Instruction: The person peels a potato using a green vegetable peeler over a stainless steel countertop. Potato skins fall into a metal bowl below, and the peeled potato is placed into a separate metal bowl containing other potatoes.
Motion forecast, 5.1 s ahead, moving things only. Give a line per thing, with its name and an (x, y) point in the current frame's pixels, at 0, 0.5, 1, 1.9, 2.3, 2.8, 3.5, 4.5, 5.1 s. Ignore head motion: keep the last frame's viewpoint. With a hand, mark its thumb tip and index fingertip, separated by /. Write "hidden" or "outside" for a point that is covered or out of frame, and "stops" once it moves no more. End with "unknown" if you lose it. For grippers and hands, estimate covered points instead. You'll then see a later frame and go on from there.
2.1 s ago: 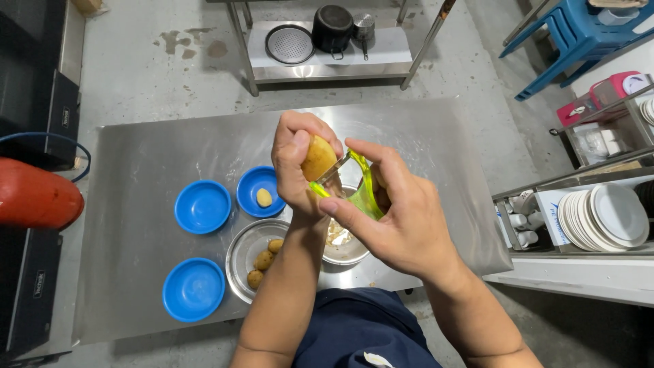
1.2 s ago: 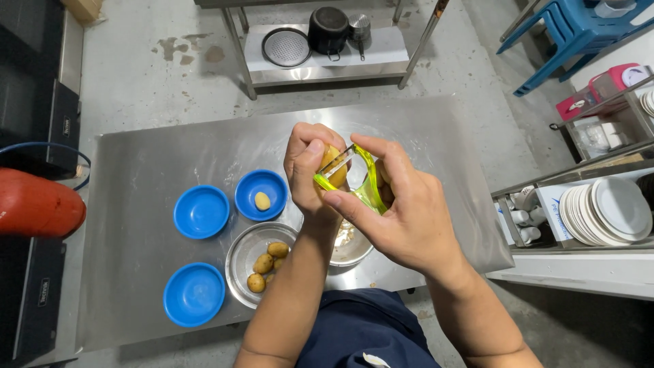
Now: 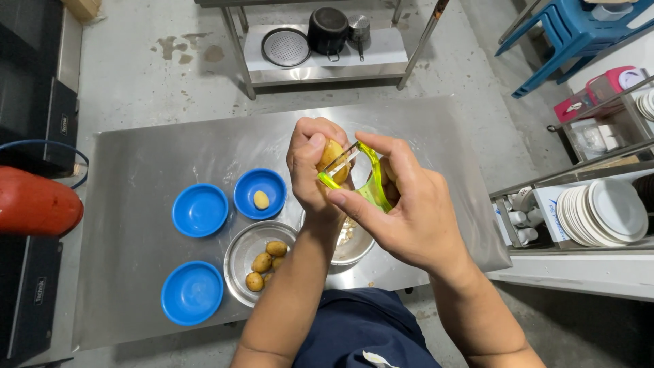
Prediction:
small yellow potato: (332, 160) (318, 152) (338, 161) (329, 152) (336, 149) (343, 144) (330, 136) (322, 153) (301, 153)
green vegetable peeler: (366, 184) (359, 192) (371, 178) (369, 187) (381, 182) (381, 185) (396, 192) (382, 178) (363, 186)
left hand: (313, 140)/(330, 143) (298, 129)/(315, 133) (319, 138)/(338, 143) (304, 133)/(323, 137) (297, 129)/(327, 129) (310, 125)/(336, 128) (287, 124)/(327, 117) (309, 146)/(316, 132) (276, 133)/(304, 135)
right hand: (336, 196)/(363, 137) (330, 203)/(357, 148) (341, 188)/(367, 133) (338, 198)/(369, 144) (350, 192)/(382, 141) (352, 191)/(378, 145) (380, 199)/(386, 157) (361, 190)/(372, 157) (348, 194)/(350, 170)

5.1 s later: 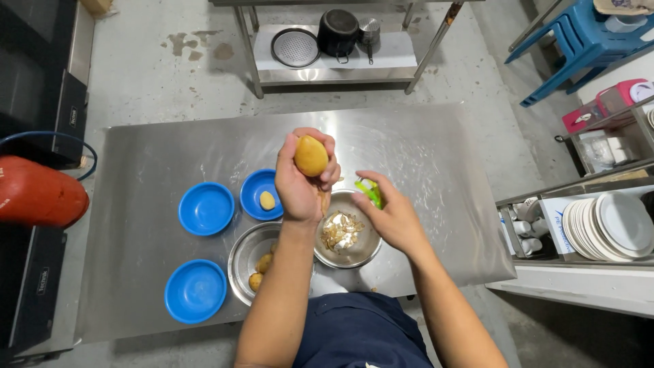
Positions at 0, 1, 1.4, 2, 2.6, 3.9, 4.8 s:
small yellow potato: (311, 155) (343, 178) (344, 181) (341, 192) (350, 184) (348, 171) (339, 171)
green vegetable peeler: (370, 191) (380, 195) (379, 198) (377, 210) (381, 196) (378, 191) (387, 195)
left hand: (287, 135)/(314, 138) (336, 161)/(349, 175) (332, 161)/(350, 179) (321, 170)/(350, 180) (337, 167)/(354, 179) (320, 151)/(353, 156) (319, 145)/(340, 154)
right hand: (354, 198)/(358, 174) (352, 211)/(373, 151) (346, 217)/(382, 156) (342, 223)/(388, 165) (351, 209)/(383, 157) (346, 207)/(386, 149) (353, 207)/(391, 153)

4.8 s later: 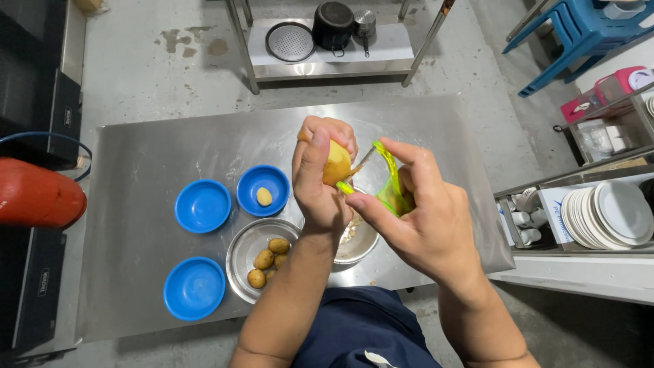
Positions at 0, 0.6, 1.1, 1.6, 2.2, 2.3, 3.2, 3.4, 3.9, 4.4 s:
small yellow potato: (335, 164) (338, 162) (316, 137) (357, 155) (350, 153) (344, 153) (341, 157) (328, 154) (350, 153) (334, 155)
green vegetable peeler: (384, 187) (376, 186) (403, 199) (401, 182) (384, 182) (382, 183) (376, 184) (370, 194) (390, 186) (381, 195)
left hand: (313, 137)/(335, 146) (338, 157)/(347, 136) (280, 108)/(317, 120) (340, 122)/(362, 136) (333, 128)/(353, 138) (325, 128)/(349, 138) (317, 136)/(341, 138) (303, 124)/(326, 128) (322, 125)/(349, 130) (309, 121)/(334, 131)
right hand: (350, 200)/(388, 144) (342, 203)/(380, 146) (371, 224)/(397, 154) (363, 195)/(398, 125) (343, 197)/(386, 131) (338, 198)/(382, 131) (340, 201)/(374, 138) (338, 210)/(368, 149) (351, 204)/(389, 135) (340, 212)/(381, 146)

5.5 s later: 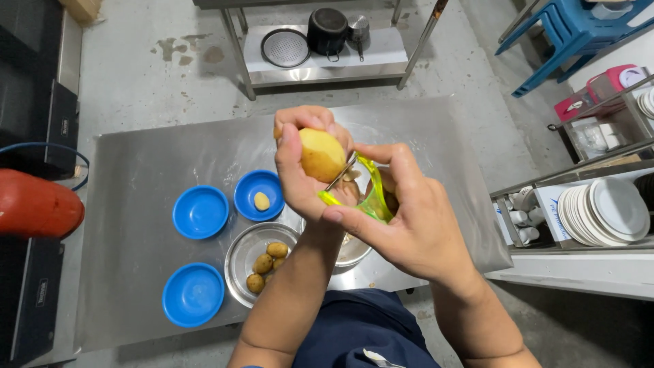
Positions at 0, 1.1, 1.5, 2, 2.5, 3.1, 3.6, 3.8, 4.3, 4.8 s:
small yellow potato: (321, 154) (345, 157) (339, 161) (339, 157) (345, 152) (318, 134) (347, 154) (342, 154) (319, 139) (341, 151)
green vegetable peeler: (368, 195) (376, 176) (369, 178) (369, 182) (375, 176) (378, 187) (375, 176) (373, 177) (369, 186) (373, 173)
left hand: (281, 133)/(306, 133) (326, 138)/(350, 143) (318, 136)/(342, 142) (320, 134)/(344, 142) (328, 124)/(352, 136) (283, 103)/(318, 114) (327, 129)/(350, 135) (319, 125)/(345, 134) (299, 105)/(325, 118) (316, 120)/(343, 133)
right hand: (330, 215)/(360, 154) (338, 190)/(372, 124) (331, 195)/(370, 127) (331, 197)/(368, 136) (339, 190)/(376, 134) (341, 202)/(374, 146) (337, 187)/(373, 126) (334, 191)/(369, 129) (333, 201)/(368, 144) (334, 187)/(369, 124)

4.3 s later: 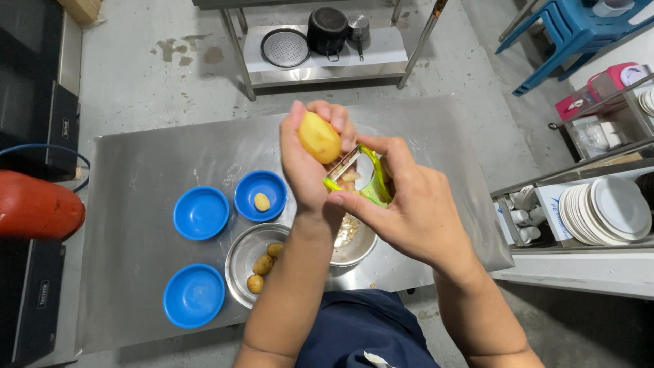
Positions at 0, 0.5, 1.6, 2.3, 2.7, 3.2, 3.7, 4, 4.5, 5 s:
small yellow potato: (319, 137) (340, 149) (330, 144) (339, 144) (343, 147) (334, 143) (333, 143) (344, 152) (337, 149) (320, 141)
green vegetable peeler: (369, 184) (373, 170) (366, 180) (378, 171) (377, 170) (372, 177) (378, 176) (377, 175) (372, 180) (372, 185)
left hand: (298, 104)/(325, 116) (316, 118)/(342, 131) (314, 111)/(333, 129) (309, 115)/(344, 125) (319, 118)/(350, 130) (316, 114)/(340, 127) (308, 109)/(337, 124) (324, 127)/(349, 133) (310, 111)/(340, 128) (298, 101)/(320, 121)
right hand: (332, 199)/(367, 142) (334, 185)/(369, 121) (333, 196)/(363, 140) (340, 185)/(378, 124) (337, 186)/(377, 124) (332, 191)/(369, 130) (339, 191)/(379, 130) (337, 189)/(376, 127) (334, 195)/(372, 131) (336, 202)/(368, 139)

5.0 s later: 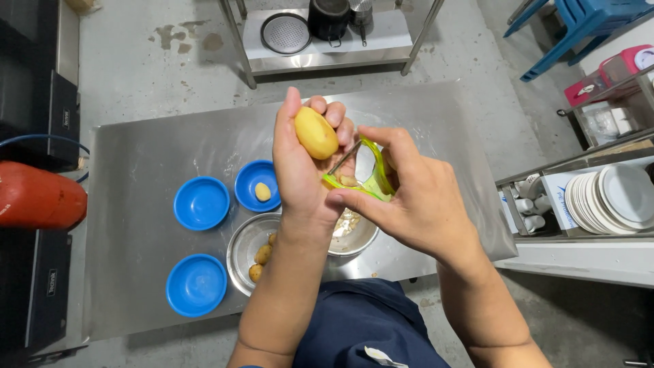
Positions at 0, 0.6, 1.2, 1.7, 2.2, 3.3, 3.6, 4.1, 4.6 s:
small yellow potato: (316, 133) (328, 141) (325, 143) (322, 136) (331, 149) (331, 150) (328, 151) (319, 139) (337, 151)
green vegetable peeler: (371, 179) (367, 176) (366, 178) (372, 181) (366, 185) (376, 186) (368, 186) (387, 172) (375, 175)
left hand: (292, 91)/(316, 112) (306, 99)/(329, 118) (323, 108)/(327, 126) (280, 97)/(320, 114) (302, 98)/(335, 128) (321, 133)/(332, 135) (316, 128)/(329, 133) (282, 115)/(317, 123) (336, 127)/(340, 123)
right hand: (333, 197)/(366, 131) (326, 198)/(356, 123) (328, 198)/(357, 130) (336, 200)/(365, 133) (328, 204)/(357, 131) (338, 208)/(365, 140) (334, 202)/(360, 141) (359, 188)/(378, 134) (352, 192)/(372, 131)

